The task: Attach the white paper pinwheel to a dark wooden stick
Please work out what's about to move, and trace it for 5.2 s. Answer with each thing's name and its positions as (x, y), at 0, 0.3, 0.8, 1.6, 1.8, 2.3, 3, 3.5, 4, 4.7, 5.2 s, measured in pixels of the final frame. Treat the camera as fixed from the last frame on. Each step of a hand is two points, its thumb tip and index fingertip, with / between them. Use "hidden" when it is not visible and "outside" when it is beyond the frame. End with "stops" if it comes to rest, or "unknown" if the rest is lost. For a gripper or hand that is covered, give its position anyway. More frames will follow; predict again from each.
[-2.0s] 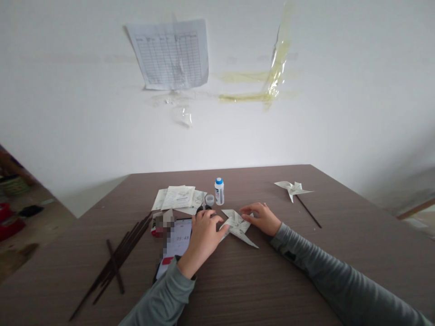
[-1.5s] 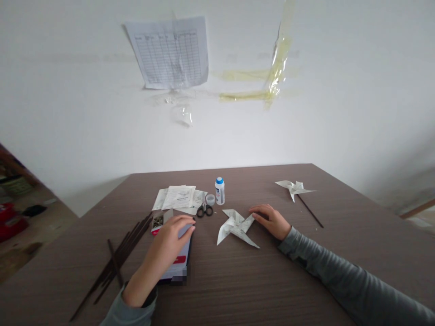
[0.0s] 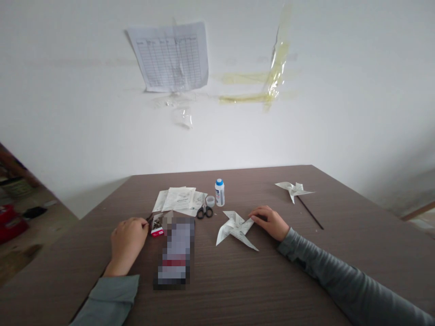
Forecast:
white paper pinwheel: (236, 229) (236, 229) (236, 229) (236, 229) (236, 229) (236, 229) (236, 229) (236, 229) (235, 228) (246, 223) (251, 218)
dark wooden stick: hidden hidden hidden (161, 218) (178, 218) (201, 226) (215, 221) (217, 223) (213, 224) stops
left hand: (143, 222)/(148, 227) (146, 224)/(146, 231) (144, 225)/(148, 233) (171, 208)/(175, 213) (188, 205)/(193, 211) (214, 214)/(220, 219) (212, 217)/(219, 222) (210, 220)/(217, 224) stops
right hand: (247, 216)/(247, 220) (248, 216)/(247, 219) (247, 216)/(247, 219) (248, 217)/(247, 219) (247, 216)/(247, 219) (231, 214)/(229, 214) (233, 212)/(234, 215) (236, 212)/(236, 214) (234, 226)/(238, 218) (247, 221)/(247, 217) (248, 212)/(251, 212)

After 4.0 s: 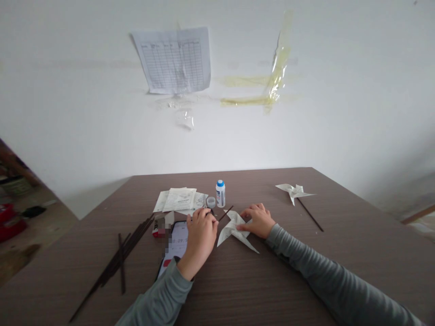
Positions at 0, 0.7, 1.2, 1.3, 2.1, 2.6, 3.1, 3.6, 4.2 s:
white paper pinwheel: (237, 230) (247, 225) (252, 220) (249, 214) (251, 218) stops
dark wooden stick: (214, 225) (214, 228) (214, 228) (216, 227) (227, 227) stops
left hand: (210, 222)/(216, 225) (213, 223)/(216, 228) (212, 224)/(217, 229) (213, 223)/(218, 228) (224, 223)/(226, 228) (227, 225)/(227, 230) stops
right hand: (235, 228)/(239, 220) (248, 223)/(248, 220) (249, 215)/(252, 215) (251, 209)/(249, 211) (258, 211)/(248, 214) (256, 210)/(249, 211) (257, 210)/(249, 213) (253, 209)/(248, 210) (249, 211)/(248, 213)

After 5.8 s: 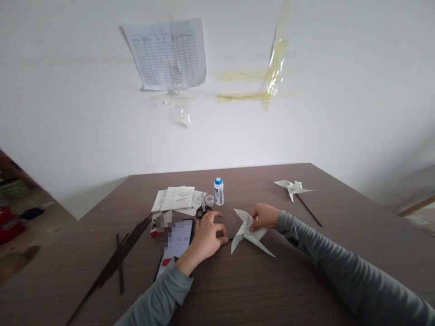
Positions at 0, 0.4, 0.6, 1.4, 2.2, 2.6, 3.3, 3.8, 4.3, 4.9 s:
white paper pinwheel: (249, 232) (249, 232) (250, 232) (251, 231) (250, 231) (250, 230) (248, 227) (247, 227) (251, 213) (252, 199)
dark wooden stick: (227, 240) (227, 240) (228, 240) (230, 241) (230, 241) (229, 240) (227, 241) (230, 244) (229, 228) (230, 222)
left hand: (224, 238)/(223, 241) (223, 241)/(226, 238) (223, 243)/(226, 238) (225, 243)/(227, 237) (225, 242)/(227, 235) (225, 241)/(225, 235) (226, 242)/(225, 235) (231, 245)/(224, 233) (222, 231)/(222, 231) (219, 228)/(222, 232)
right hand: (250, 231)/(255, 229) (251, 232)/(252, 230) (252, 233)/(251, 230) (254, 231)/(252, 229) (253, 230)/(248, 225) (254, 230)/(249, 227) (247, 228)/(248, 224) (249, 227)/(247, 224) (248, 212)/(251, 211) (248, 200)/(253, 206)

